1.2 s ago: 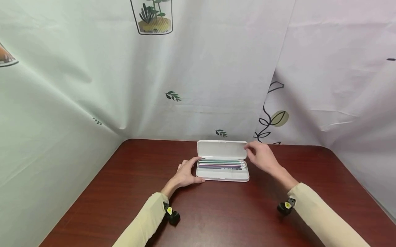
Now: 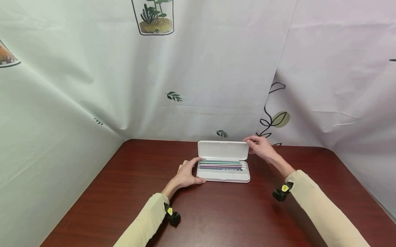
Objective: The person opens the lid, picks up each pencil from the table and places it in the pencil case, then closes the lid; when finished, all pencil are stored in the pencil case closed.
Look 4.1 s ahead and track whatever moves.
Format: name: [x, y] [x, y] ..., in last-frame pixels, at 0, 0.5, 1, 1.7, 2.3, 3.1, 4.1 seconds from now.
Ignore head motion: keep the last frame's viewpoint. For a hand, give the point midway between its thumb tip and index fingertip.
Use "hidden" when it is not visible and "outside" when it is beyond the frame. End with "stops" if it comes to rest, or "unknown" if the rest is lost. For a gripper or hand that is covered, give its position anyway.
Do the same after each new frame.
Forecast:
left hand: [201, 171] [201, 171] [200, 171] [193, 154] [200, 152] [199, 160] unknown
right hand: [244, 143] [244, 145] [245, 148] [245, 151] [246, 154] [245, 162] unknown

